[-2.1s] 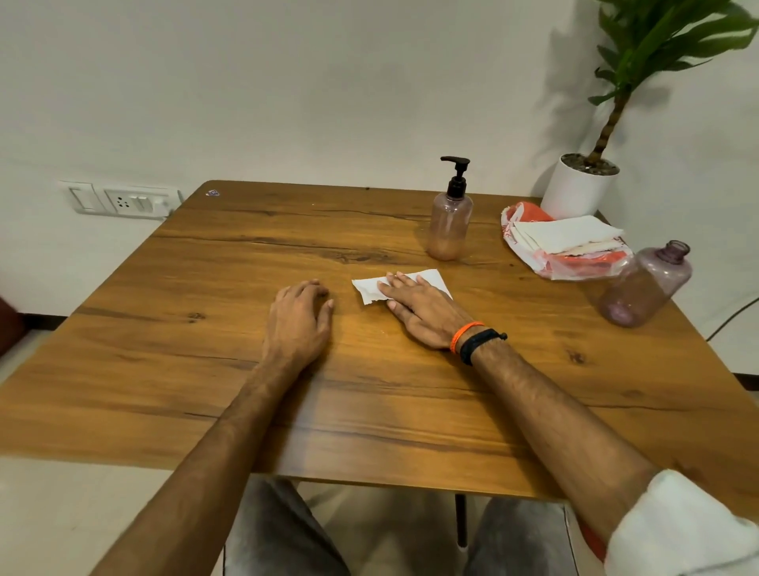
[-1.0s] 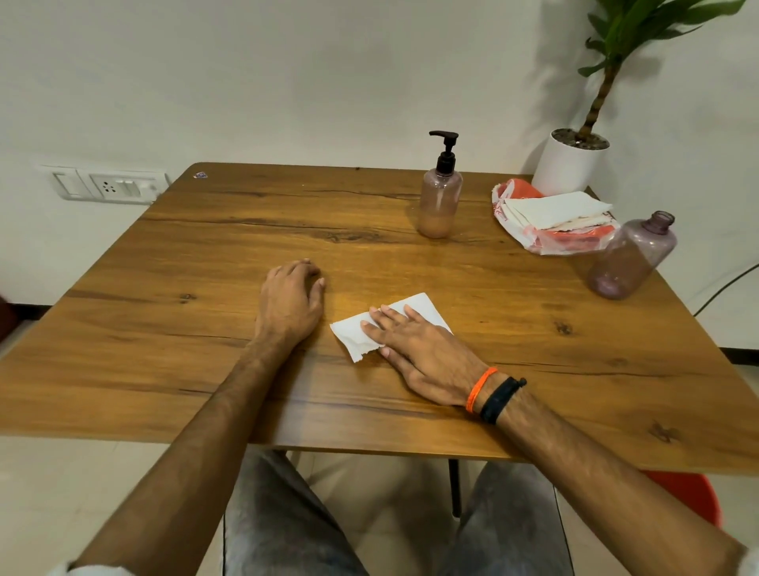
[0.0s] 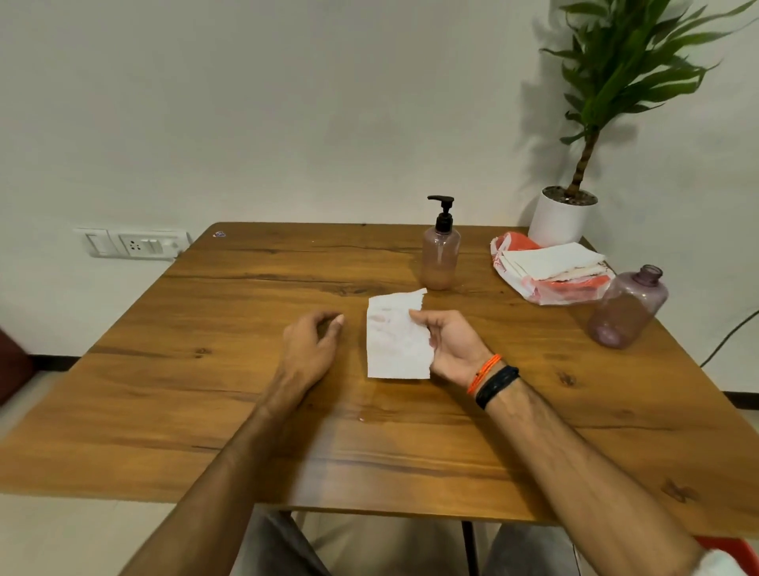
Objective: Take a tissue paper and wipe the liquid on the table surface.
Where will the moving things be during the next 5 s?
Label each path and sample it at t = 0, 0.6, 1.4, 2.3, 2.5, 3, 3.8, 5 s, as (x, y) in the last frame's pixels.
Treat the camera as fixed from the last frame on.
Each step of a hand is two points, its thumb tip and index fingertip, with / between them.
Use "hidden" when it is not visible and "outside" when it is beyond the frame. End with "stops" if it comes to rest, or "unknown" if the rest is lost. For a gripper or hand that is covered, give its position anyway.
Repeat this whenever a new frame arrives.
white tissue paper: (397, 336) (393, 332) (399, 343) (392, 307) (377, 316) (390, 343) (406, 283) (402, 348)
left hand: (342, 318)/(338, 313) (374, 328)/(367, 318) (379, 324)/(363, 306) (325, 347)/(323, 334) stops
right hand: (410, 319)/(385, 318) (403, 330)/(397, 314) (390, 339)/(389, 327) (380, 322)/(373, 303) (366, 335)/(357, 313) (389, 365)/(369, 341) (408, 296)/(397, 277) (389, 368)/(379, 342)

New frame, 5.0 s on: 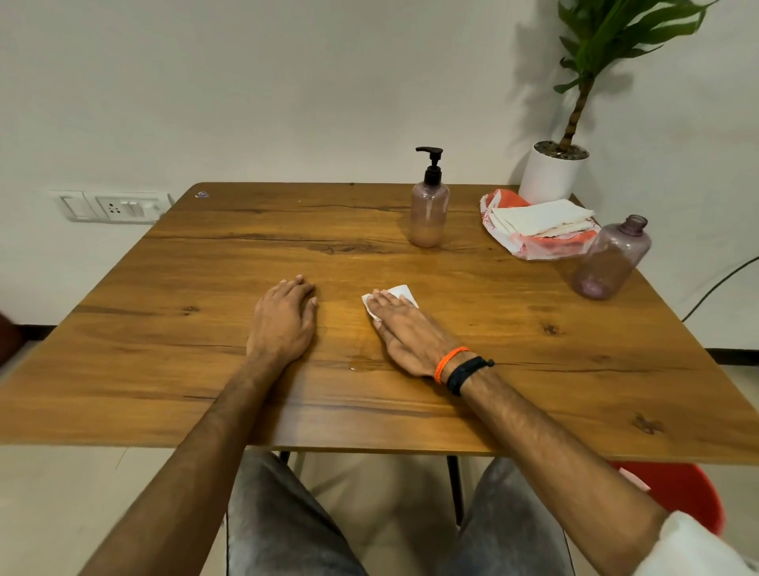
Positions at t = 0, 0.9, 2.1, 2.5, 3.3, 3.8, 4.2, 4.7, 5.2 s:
white tissue paper: (390, 299) (354, 344) (391, 343) (388, 340) (389, 334) (360, 377) (354, 334) (352, 361) (368, 324)
right hand: (377, 318)/(367, 294) (361, 368)/(337, 347) (418, 326)/(396, 331) (394, 347)/(382, 330) (415, 328)/(386, 319) (391, 389)/(345, 385) (381, 337)/(355, 330) (376, 385)/(332, 383) (400, 326)/(364, 320)

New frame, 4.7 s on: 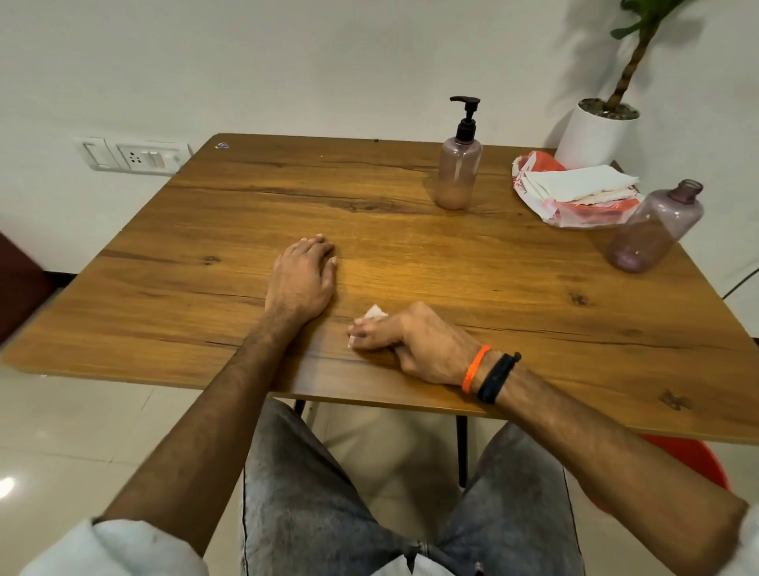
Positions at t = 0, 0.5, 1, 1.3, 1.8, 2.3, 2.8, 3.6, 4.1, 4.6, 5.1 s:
white tissue paper: (371, 318) (389, 283) (396, 348) (407, 295) (406, 364) (410, 323) (409, 346) (419, 302) (405, 327) (389, 319) (416, 357)
right hand: (395, 344)/(351, 339) (422, 288)/(385, 279) (430, 339)/(391, 330) (440, 300)/(400, 288) (437, 382)/(395, 371) (445, 338)/(406, 311) (428, 348)/(397, 327) (425, 312)/(425, 303) (434, 341)/(400, 320) (425, 327)/(390, 314) (462, 359)/(421, 347)

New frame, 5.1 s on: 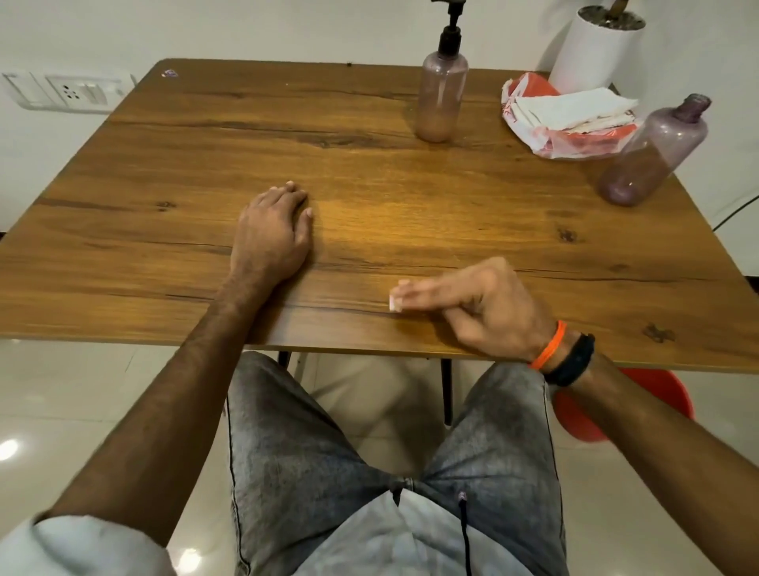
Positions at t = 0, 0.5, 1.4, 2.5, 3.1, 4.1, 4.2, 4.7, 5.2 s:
white tissue paper: (395, 303) (389, 342) (425, 294) (352, 338) (384, 335) (432, 246) (431, 245) (383, 227) (315, 310)
right hand: (443, 303)/(399, 293) (442, 362)/(392, 351) (476, 307)/(433, 283) (363, 370)/(343, 352) (395, 372)/(376, 350) (460, 270)/(431, 243) (452, 271)/(426, 245) (419, 244)/(384, 224) (360, 311)/(318, 309)

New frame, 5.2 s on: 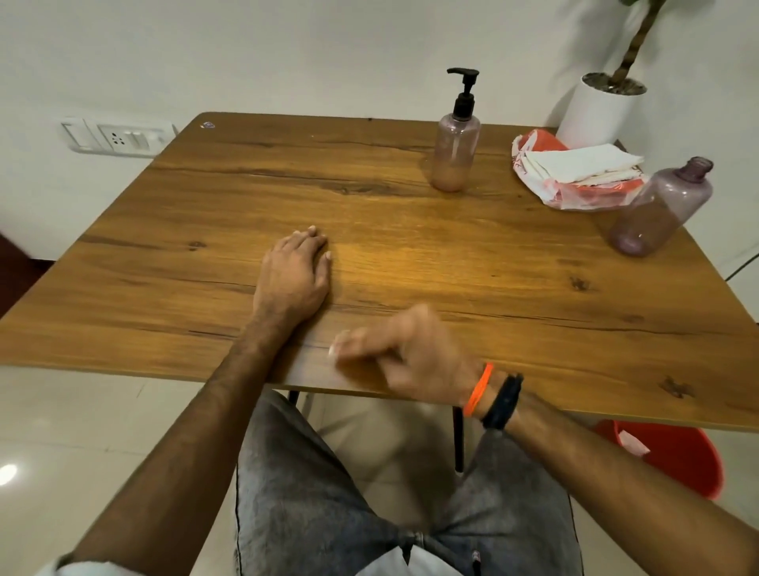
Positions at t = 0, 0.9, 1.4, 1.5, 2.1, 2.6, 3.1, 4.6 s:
white tissue paper: (333, 352) (393, 220) (342, 285) (342, 283) (342, 274) hidden hidden (419, 209)
right hand: (377, 354)/(336, 350) (417, 232)/(390, 217) (384, 290)/(344, 285) (396, 241)/(360, 230) (387, 281)/(345, 277) (374, 220)/(341, 208) (408, 207)/(378, 196) (443, 222)/(419, 208)

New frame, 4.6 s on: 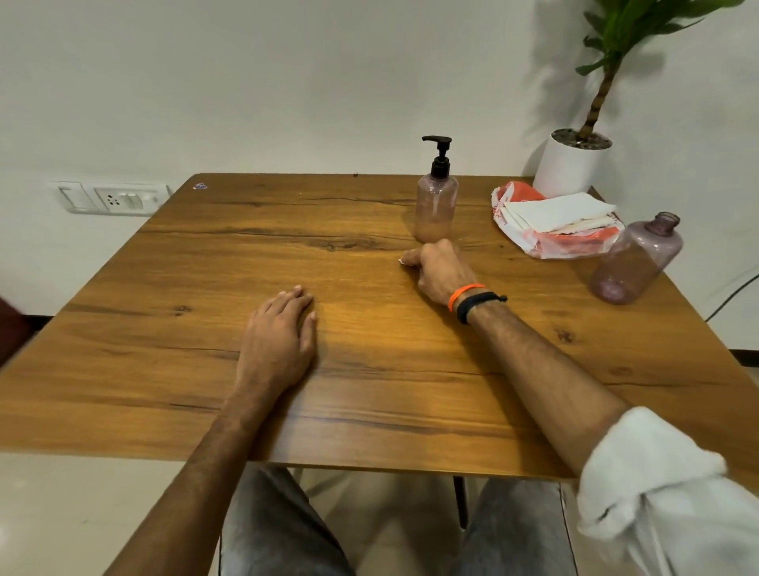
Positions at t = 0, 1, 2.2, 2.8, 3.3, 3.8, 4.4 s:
white tissue paper: (402, 261) (388, 318) hidden hidden hidden (385, 321) (371, 386)
right hand: (426, 274)/(402, 260) (420, 329)/(386, 317) (401, 292)/(372, 278) (377, 290)/(347, 280) (460, 271)/(434, 254) (426, 333)/(388, 320) (405, 412)/(367, 396)

